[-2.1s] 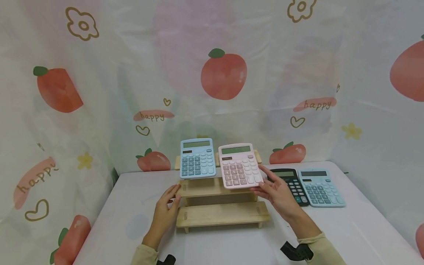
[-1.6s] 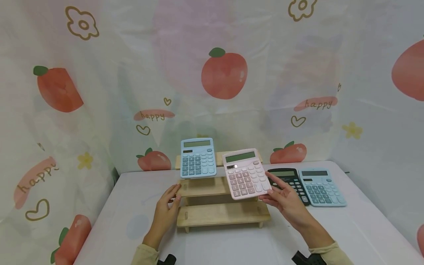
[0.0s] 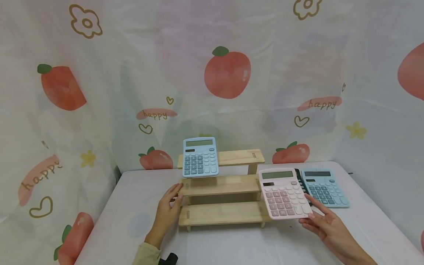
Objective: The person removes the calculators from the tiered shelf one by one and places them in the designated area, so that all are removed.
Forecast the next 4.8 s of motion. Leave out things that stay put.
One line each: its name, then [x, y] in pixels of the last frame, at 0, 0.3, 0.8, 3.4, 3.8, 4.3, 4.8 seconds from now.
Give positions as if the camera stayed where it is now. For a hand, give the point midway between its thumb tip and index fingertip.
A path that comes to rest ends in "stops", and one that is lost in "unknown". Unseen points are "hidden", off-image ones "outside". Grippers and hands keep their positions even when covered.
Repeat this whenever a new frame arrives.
pink calculator: [284, 193] [291, 195] [296, 198] [310, 225] stops
right hand: [314, 201] [321, 204] [326, 209] [340, 237] [340, 239] [338, 237] [345, 229]

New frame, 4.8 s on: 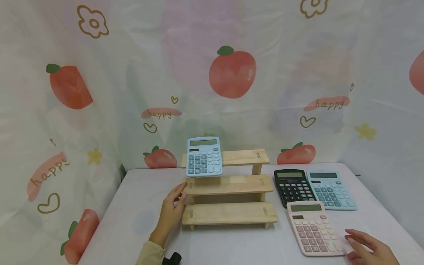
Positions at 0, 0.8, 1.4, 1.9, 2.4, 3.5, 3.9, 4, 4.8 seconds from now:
right hand: [351, 233] [335, 215] [319, 200] [297, 191] [279, 185] [243, 172] [235, 167] [232, 166] [226, 163]

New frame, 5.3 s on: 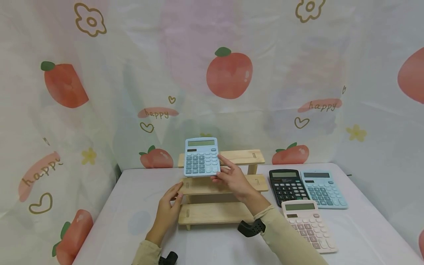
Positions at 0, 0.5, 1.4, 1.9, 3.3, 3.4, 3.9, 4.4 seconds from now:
light blue calculator: [202, 157] [204, 159] [211, 164] [216, 167] [240, 185] [242, 186] [249, 193] [255, 198]
right hand: [225, 164] [228, 166] [236, 171] [242, 174] [269, 193] [271, 194] [277, 202] [283, 206]

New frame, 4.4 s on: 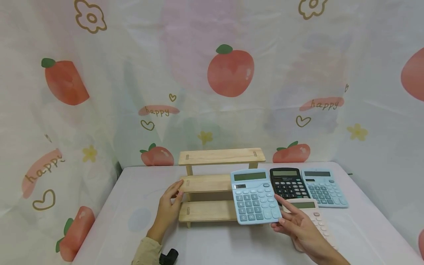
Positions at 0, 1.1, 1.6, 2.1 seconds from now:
light blue calculator: [255, 197] [275, 201] [284, 202] [296, 201]
right hand: [284, 205] [304, 212] [314, 214] [327, 213]

